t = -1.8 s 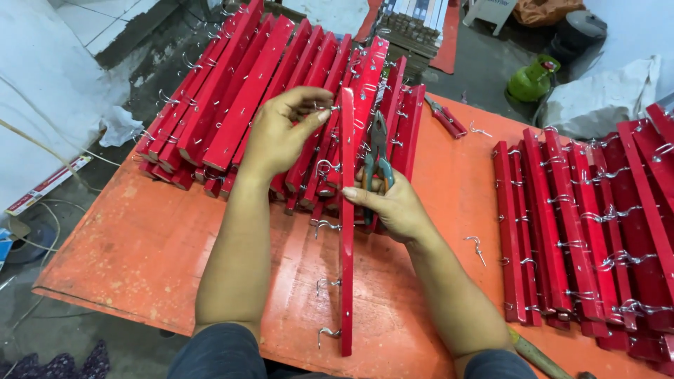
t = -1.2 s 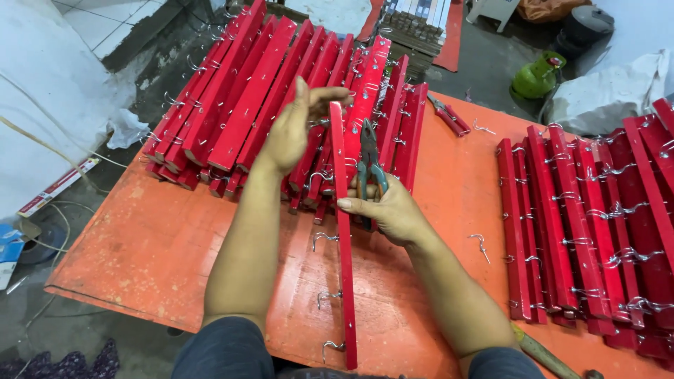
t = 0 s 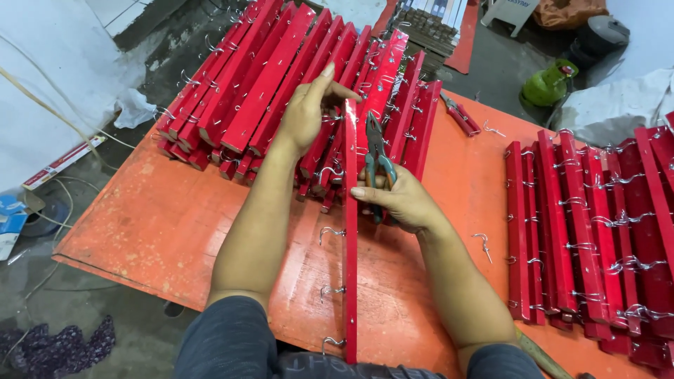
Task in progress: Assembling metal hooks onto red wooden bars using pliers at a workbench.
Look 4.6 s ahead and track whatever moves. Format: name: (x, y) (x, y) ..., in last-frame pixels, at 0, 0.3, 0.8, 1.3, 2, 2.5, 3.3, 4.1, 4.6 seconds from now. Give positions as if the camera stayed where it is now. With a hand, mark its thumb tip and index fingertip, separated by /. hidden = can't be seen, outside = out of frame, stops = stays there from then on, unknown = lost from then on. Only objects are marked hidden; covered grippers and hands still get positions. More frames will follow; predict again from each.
red wooden bar with metal hooks: (351, 223) (345, 223) (341, 221) (344, 222) (341, 222) (344, 229) (359, 207) (393, 173) (372, 188)
teal-handled pliers: (376, 158) (388, 147) (390, 145) (389, 142) (385, 141) (357, 174) (376, 162) (424, 137) (398, 143)
left hand: (327, 68)/(358, 100) (307, 66)/(352, 98) (310, 67)/(342, 106) (327, 72)/(348, 108) (336, 81)/(339, 112) (341, 78)/(349, 109) (320, 64)/(347, 67) (384, 136)/(389, 109) (349, 80)/(394, 94)
right hand: (354, 191)/(364, 182) (386, 164)/(385, 164) (401, 147)/(390, 158) (399, 143)/(396, 161) (383, 124)/(405, 165) (373, 162)/(353, 190) (357, 187)/(359, 174) (391, 156)/(403, 139) (371, 170)/(381, 153)

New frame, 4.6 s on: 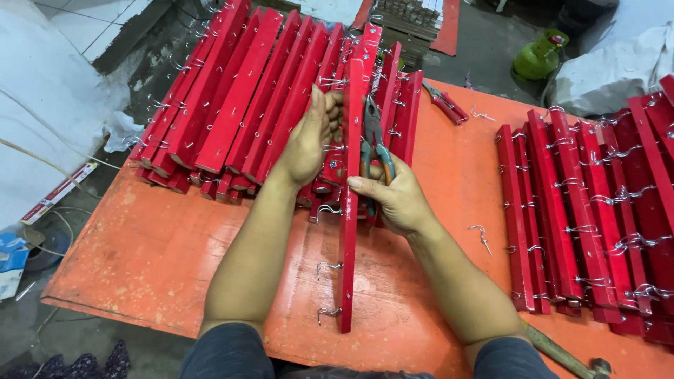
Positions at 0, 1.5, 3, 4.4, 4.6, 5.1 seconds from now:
red wooden bar with metal hooks: (351, 198) (342, 207) (339, 207) (333, 188) (338, 184) (398, 145)
teal-handled pliers: (374, 147) (390, 164) (391, 167) (361, 151) (357, 148) (433, 109)
left hand: (310, 91)/(363, 98) (343, 125)/(344, 102) (341, 133)/(343, 109) (287, 82)/(319, 84) (286, 82)/(313, 81) (362, 155)/(375, 130)
right hand: (348, 179)/(358, 159) (392, 163)/(384, 177) (394, 164)/(396, 184) (350, 172)/(350, 167) (335, 177)/(342, 159) (403, 128)/(412, 121)

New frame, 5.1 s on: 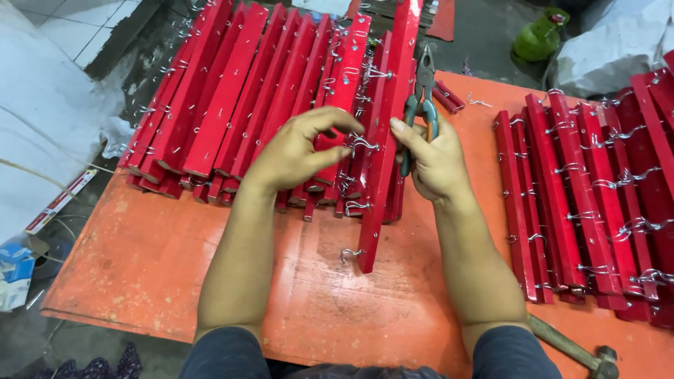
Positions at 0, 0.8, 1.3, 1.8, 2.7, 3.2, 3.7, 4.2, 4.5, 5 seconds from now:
red wooden bar with metal hooks: (388, 139) (373, 138) (351, 151) (345, 145) (334, 144) (327, 150) (317, 153) (322, 154) (320, 154) (317, 152)
teal-handled pliers: (422, 100) (410, 104) (385, 120) (373, 129) (362, 135) (356, 143) (380, 169) (378, 174) (379, 170) (354, 199)
left hand: (350, 152)/(362, 125) (330, 107)/(351, 91) (355, 128)/(365, 112) (343, 120)/(350, 93) (323, 127)/(344, 94) (340, 133)/(346, 105) (334, 140)/(336, 108) (341, 149)/(343, 113) (337, 148)/(337, 115) (332, 141)/(328, 115)
right hand: (392, 122)/(401, 113) (379, 134)/(390, 114) (357, 147)/(368, 127) (354, 164)/(358, 140) (333, 171)/(348, 149) (330, 176)/(343, 154) (387, 174)/(370, 172) (386, 173)/(367, 174) (383, 170)/(378, 182) (356, 181)/(354, 222)

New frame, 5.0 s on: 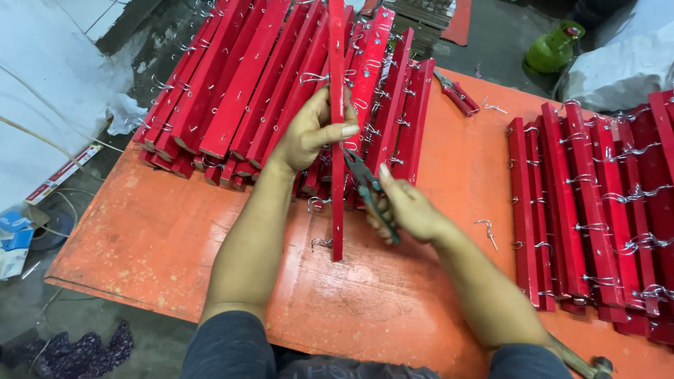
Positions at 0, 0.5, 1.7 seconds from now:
red wooden bar with metal hooks: (337, 139) (340, 136) (414, 128)
teal-handled pliers: (368, 189) (374, 186) (413, 96)
left hand: (354, 129)/(351, 103) (334, 94)/(353, 86) (340, 106)/(330, 95)
right hand: (373, 172)/(365, 213) (375, 185)/(370, 199) (418, 102)/(386, 100)

